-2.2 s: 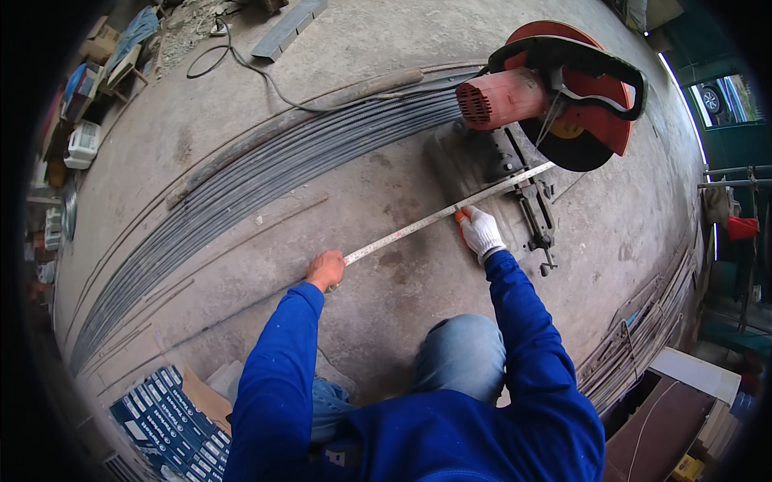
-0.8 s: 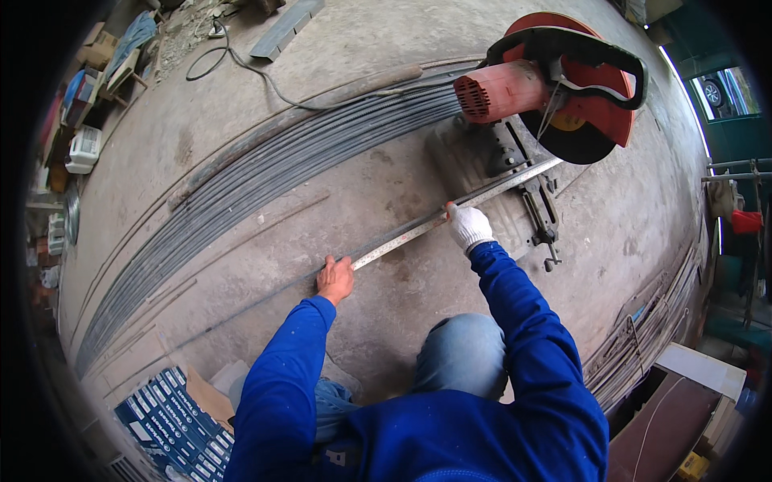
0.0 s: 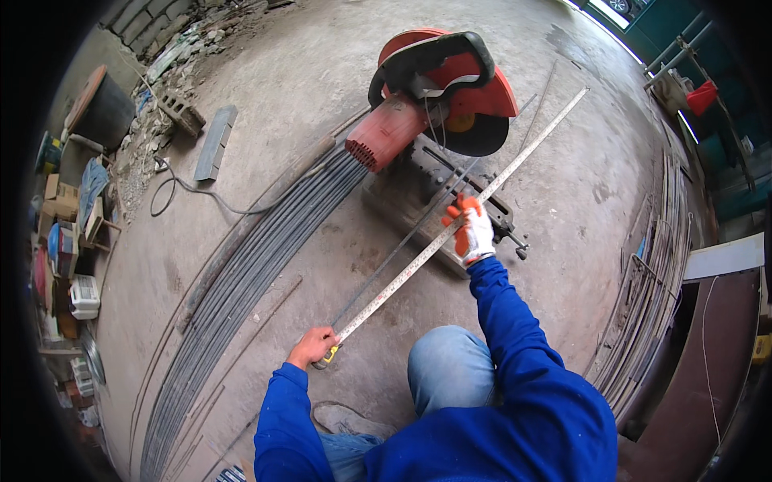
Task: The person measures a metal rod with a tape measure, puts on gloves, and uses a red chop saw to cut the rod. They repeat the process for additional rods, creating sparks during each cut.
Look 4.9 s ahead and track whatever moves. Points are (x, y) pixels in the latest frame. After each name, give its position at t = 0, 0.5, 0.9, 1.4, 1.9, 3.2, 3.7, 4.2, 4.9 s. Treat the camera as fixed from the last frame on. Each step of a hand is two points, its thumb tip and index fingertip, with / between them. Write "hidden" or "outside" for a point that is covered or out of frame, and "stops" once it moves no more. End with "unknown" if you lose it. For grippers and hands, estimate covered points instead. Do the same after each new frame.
yellow tape measure: (326, 355) (264, 374) (330, 405) (429, 355) (428, 355) (460, 437) (447, 426) (440, 432) (502, 401)
small white marker: (522, 212) (603, 183) (616, 296) (713, 386) hidden hidden hidden hidden hidden
left hand: (337, 340)/(333, 344) (277, 368)/(274, 368) (381, 460)/(380, 410) (640, 441)/(626, 374) outside/(613, 432) outside outside outside (401, 443)/(389, 418)
right hand: (468, 201)/(465, 195) (602, 186)/(595, 181) (623, 308)/(601, 302) (710, 402)/(705, 388) (699, 456)/(700, 438) outside outside outside outside

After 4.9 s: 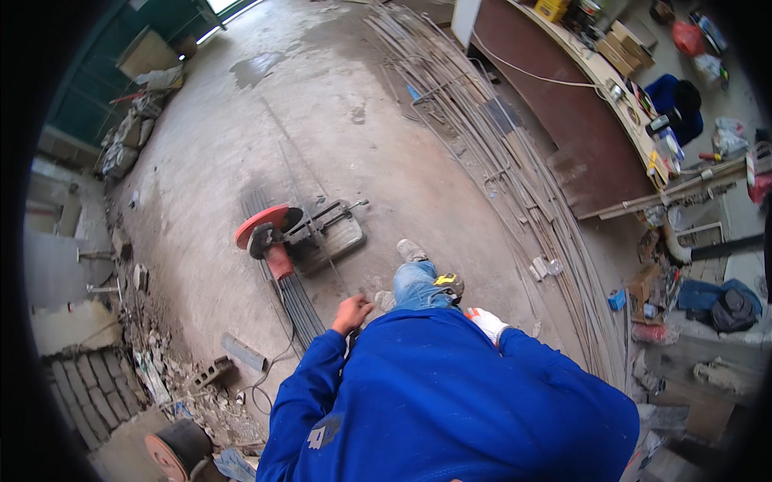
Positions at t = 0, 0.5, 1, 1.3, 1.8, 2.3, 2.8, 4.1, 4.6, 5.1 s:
small white marker: hidden hidden hidden (471, 193) (447, 173) (455, 173) hidden hidden hidden hidden
left hand: (371, 308)/(367, 308) (340, 347)/(341, 352) (350, 310)/(350, 315) (372, 239)/(367, 243) (431, 196)/(424, 203) (444, 192)/(437, 193) (446, 173)/(443, 176) (439, 191)/(435, 196) (452, 170)/(451, 172) (381, 233)/(381, 236)
right hand: (468, 310)/(462, 310) (473, 256)/(467, 254) (477, 232)/(473, 230) (475, 185)/(471, 182) (461, 165)/(455, 168) (466, 165)/(464, 167) (457, 181)/(462, 178) (463, 172)/(464, 170) (462, 179)/(464, 175) (448, 141)/(446, 136)

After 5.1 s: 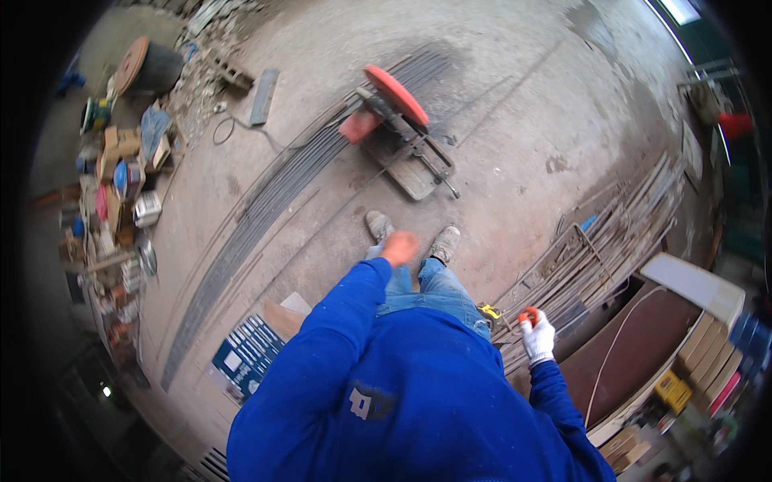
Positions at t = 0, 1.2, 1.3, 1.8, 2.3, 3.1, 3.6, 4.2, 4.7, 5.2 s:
long thin metal rod: (341, 210) (364, 187) (367, 186) (387, 162) (378, 169) (380, 163) (364, 191) stops
white and orange work glove: hidden hidden hidden hidden hidden hidden hidden hidden (333, 228) (402, 171)
left hand: (415, 247)/(412, 246) (342, 215)/(337, 216) (343, 213)/(338, 215) (384, 170)/(377, 172) (367, 187)/(364, 187) (373, 182)/(370, 181) (374, 257)/(370, 259) (405, 345)/(411, 348) (333, 235)/(333, 232) (402, 175)/(398, 173)
right hand: (521, 316)/(528, 310) (422, 209)/(417, 198) (424, 209)/(419, 199) (427, 206)/(421, 195) (427, 206)/(421, 194) (424, 204)/(417, 194) (418, 199)/(411, 190) (407, 195)/(398, 186) (394, 179)/(384, 180) (408, 156)/(401, 155)

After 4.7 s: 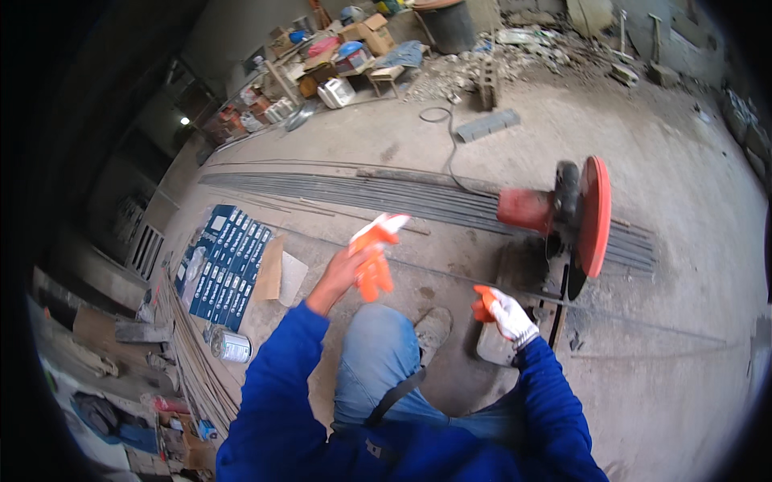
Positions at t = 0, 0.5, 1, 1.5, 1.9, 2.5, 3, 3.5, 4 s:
white and orange work glove: (375, 253) (503, 302) (483, 297) (492, 304) (485, 304) (488, 273) (521, 264) (515, 275) (510, 265)
left hand: (365, 257)/(371, 258) (497, 305)/(497, 300) (486, 290)/(482, 285) (497, 304)/(490, 312) (482, 299)/(481, 296) (471, 262)/(470, 256) (513, 263)/(521, 265) (525, 256)/(537, 262) (519, 248)/(536, 253)
right hand: (486, 299)/(478, 291) (528, 296)/(523, 288) (510, 302)/(516, 299) (477, 315)/(476, 317) (483, 306)/(475, 312) (486, 308)/(493, 317) (494, 307)/(500, 310) (482, 318)/(490, 310) (479, 316)/(487, 313)

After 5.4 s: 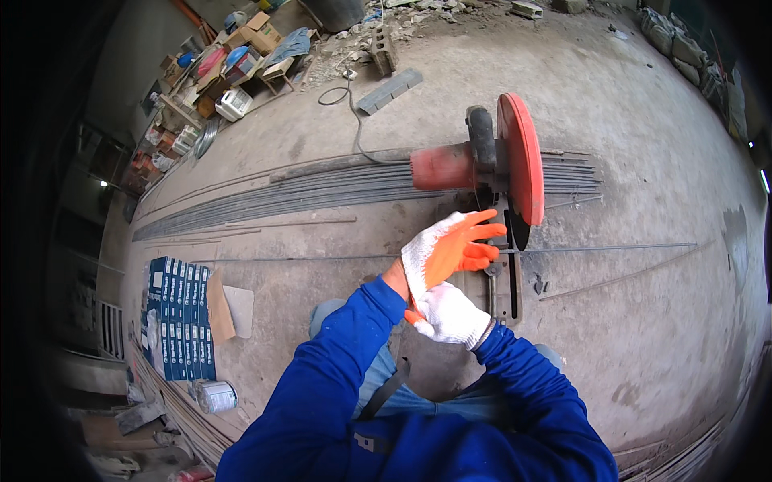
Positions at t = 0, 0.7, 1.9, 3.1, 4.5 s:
white and orange work glove: (449, 248) (442, 250) (409, 246) (420, 249) (381, 260)
left hand: (458, 206)/(494, 217) (428, 202)/(467, 192) (435, 233)/(427, 219) (453, 257)/(426, 214) (355, 208)/(412, 191)
right hand: (411, 320)/(419, 308) (408, 322)/(419, 314) (454, 258)/(451, 265) (416, 294)/(418, 303) (388, 304)/(392, 321)

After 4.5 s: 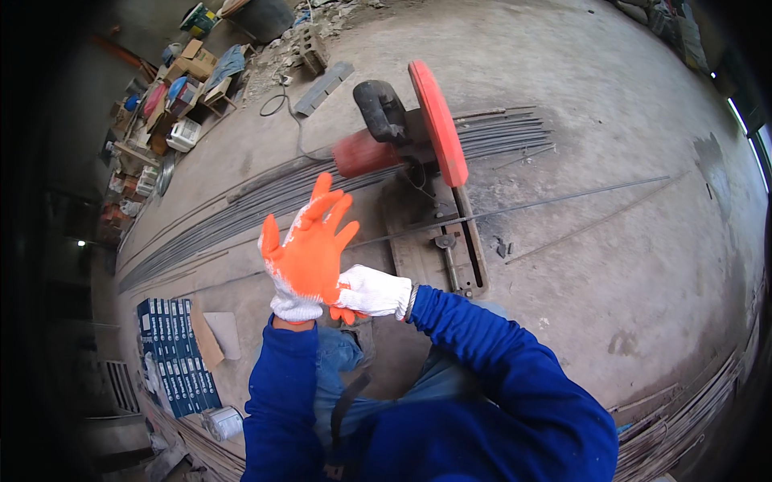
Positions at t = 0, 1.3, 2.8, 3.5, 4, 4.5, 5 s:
long thin metal rod: (368, 241) (403, 239) (356, 254) (368, 252) stops
red chop saw: (410, 145) (425, 162) (441, 192) (434, 186) (441, 186) stops
left hand: (264, 211)/(322, 181) (394, 243)/(398, 237) (396, 243)/(398, 240) stops
right hand: (327, 297)/(339, 313) (398, 122)/(408, 110) (416, 192)/(436, 195) (416, 183)/(425, 189) (422, 186)/(430, 189) stops

